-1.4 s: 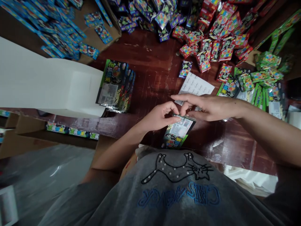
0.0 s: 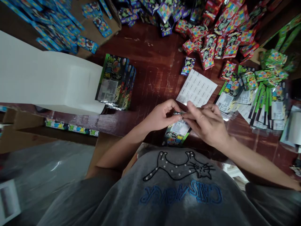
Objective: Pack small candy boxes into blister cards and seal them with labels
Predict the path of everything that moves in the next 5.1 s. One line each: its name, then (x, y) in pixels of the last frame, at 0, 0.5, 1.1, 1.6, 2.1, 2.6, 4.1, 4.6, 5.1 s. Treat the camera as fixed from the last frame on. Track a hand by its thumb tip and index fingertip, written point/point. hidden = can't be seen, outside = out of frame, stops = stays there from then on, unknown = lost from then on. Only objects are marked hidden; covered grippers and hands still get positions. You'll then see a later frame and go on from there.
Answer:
green and black blister card: (178, 131) (170, 122) (182, 122) (177, 131) (178, 132) (180, 131) (102, 77) stops
green and black blister card: hidden hidden hidden hidden hidden hidden (270, 107) (210, 124) (185, 127)
left hand: (181, 118)/(176, 114) (167, 111)/(160, 103) (180, 123)/(173, 109) (174, 115)/(173, 113) (174, 115)/(174, 114) (176, 119)/(176, 117) (170, 66)/(174, 51) (219, 117)/(219, 109) (186, 135)/(190, 124)
right hand: (188, 119)/(194, 100) (189, 114)/(198, 88) (191, 121)/(216, 96) (191, 118)/(196, 102) (186, 117)/(195, 95) (193, 115)/(191, 108) (263, 110)/(260, 112) (220, 127)/(218, 114) (195, 133)/(192, 133)

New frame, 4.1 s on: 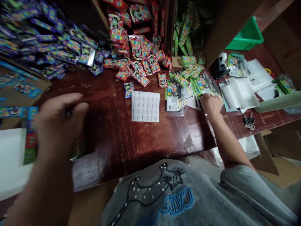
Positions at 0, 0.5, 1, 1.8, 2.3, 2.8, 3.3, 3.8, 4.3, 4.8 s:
green and black blister card: (207, 91) (161, 129) (145, 143) (135, 143) (135, 140) (135, 140) (135, 140) (135, 140) (135, 140) (139, 143)
small blue candy box: hidden hidden hidden hidden (23, 86) outside (99, 111) (157, 128) stops
small purple candy box: (129, 90) (129, 90) (129, 90) (129, 90) (124, 92) (118, 94) (169, 126) stops
small red candy box: (163, 80) (163, 80) (163, 80) (163, 80) (163, 80) (163, 80) (163, 80) (162, 79) (185, 115) (183, 123)
small green candy box: (181, 80) (181, 80) (181, 80) (181, 80) (181, 80) (181, 80) (181, 80) (185, 103) (197, 120) (193, 124)
left hand: (86, 105)/(87, 91) (162, 120)/(163, 113) (146, 151)/(148, 138) (124, 148)/(112, 136) (33, 96)/(11, 86) (37, 87)/outside (171, 141)/(165, 117) (161, 90)/(165, 74) (188, 110)/(180, 110) (139, 139)/(152, 124)
right hand: (203, 96)/(204, 97) (162, 130)/(156, 120) (145, 146)/(148, 145) (138, 124)/(141, 122) unknown

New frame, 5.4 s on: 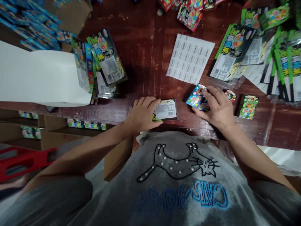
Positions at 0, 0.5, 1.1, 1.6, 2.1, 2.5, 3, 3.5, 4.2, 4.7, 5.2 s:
green and black blister card: (158, 110) (161, 111) (168, 109) (170, 108) (170, 106) (173, 106) (173, 106) (170, 104) (175, 101) (173, 107) (166, 106)
small blue candy box: (196, 96) (184, 112) hidden hidden hidden hidden hidden hidden hidden hidden hidden
small purple candy box: (205, 102) (193, 113) (189, 109) hidden hidden hidden hidden hidden hidden hidden hidden
small red candy box: (230, 97) (230, 97) (230, 97) (197, 113) (198, 104) (195, 104) (198, 103) hidden hidden hidden hidden
small green candy box: (248, 107) (248, 107) (248, 107) (248, 107) (248, 107) (248, 107) (223, 104) (191, 97) (178, 51) (162, 69) hidden
left hand: (159, 121)/(161, 100) (163, 122)/(166, 101) (171, 119)/(174, 99) (170, 118)/(176, 98) (171, 117)/(174, 94) (173, 116)/(178, 94) (174, 117)/(179, 95) (170, 113)/(172, 92) (175, 89)/(169, 85) (171, 103)/(165, 97) (160, 95)/(157, 85)
right hand: (192, 110)/(197, 89) (190, 131)/(192, 98) (198, 119)/(219, 86) (200, 121)/(192, 106) (197, 115)/(198, 97) (190, 124)/(194, 104) (219, 118)/(215, 95) (192, 108)/(183, 91) (190, 74)/(185, 64) (176, 77)/(176, 74) (172, 93)/(176, 83)

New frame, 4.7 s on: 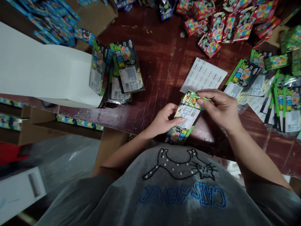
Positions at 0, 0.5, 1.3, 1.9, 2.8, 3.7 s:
green and black blister card: (183, 122) (177, 121) (175, 119) (184, 118) stops
left hand: (184, 121)/(178, 114) (176, 113)/(174, 102) (175, 100)/(174, 102) (186, 102)/(185, 104) stops
right hand: (197, 101)/(196, 97) (188, 113)/(192, 104) (183, 102)/(185, 102) (203, 59)/(200, 56) (197, 59)/(200, 59) (196, 68)/(197, 71)

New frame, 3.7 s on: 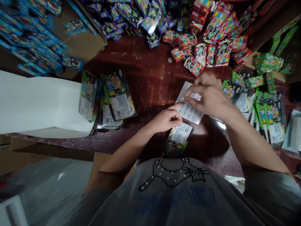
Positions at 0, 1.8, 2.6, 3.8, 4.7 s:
green and black blister card: (178, 139) (183, 145) (180, 151) (183, 149) (149, 112)
left hand: (180, 122)/(180, 123) (182, 147)/(175, 130) (180, 144)/(180, 141) (183, 144)/(183, 141) (133, 143)/(108, 128)
right hand: (185, 95)/(187, 95) (183, 147)/(203, 125) (194, 150)/(233, 132) unknown

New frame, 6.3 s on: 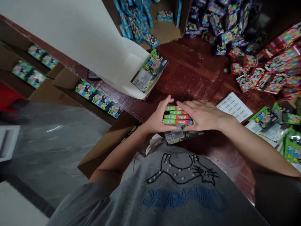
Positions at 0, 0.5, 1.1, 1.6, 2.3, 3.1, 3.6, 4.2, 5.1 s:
green and black blister card: (150, 70) (150, 70) (150, 70) (154, 65) (166, 87) (180, 110) (107, 48) (140, 77) hidden
green and black blister card: (182, 135) (182, 135) (182, 128) (180, 122) (179, 126) (178, 131) (121, 88) (148, 100) hidden
stack of filled blister cards: (183, 116) (183, 107) (185, 109) (180, 111) (177, 113) (178, 121) (124, 72) (147, 90) (130, 97)
white display box with long lid: (122, 63) (122, 63) (122, 63) (122, 63) (122, 63) (122, 63) (130, 45) (135, 69) hidden
left hand: (176, 131)/(169, 95) (175, 124)/(168, 99) (169, 131)/(172, 102) (158, 84)/(149, 62) (177, 96)/(181, 86) (176, 91)/(179, 91) (144, 110)/(149, 108) (143, 117)/(126, 103) unknown

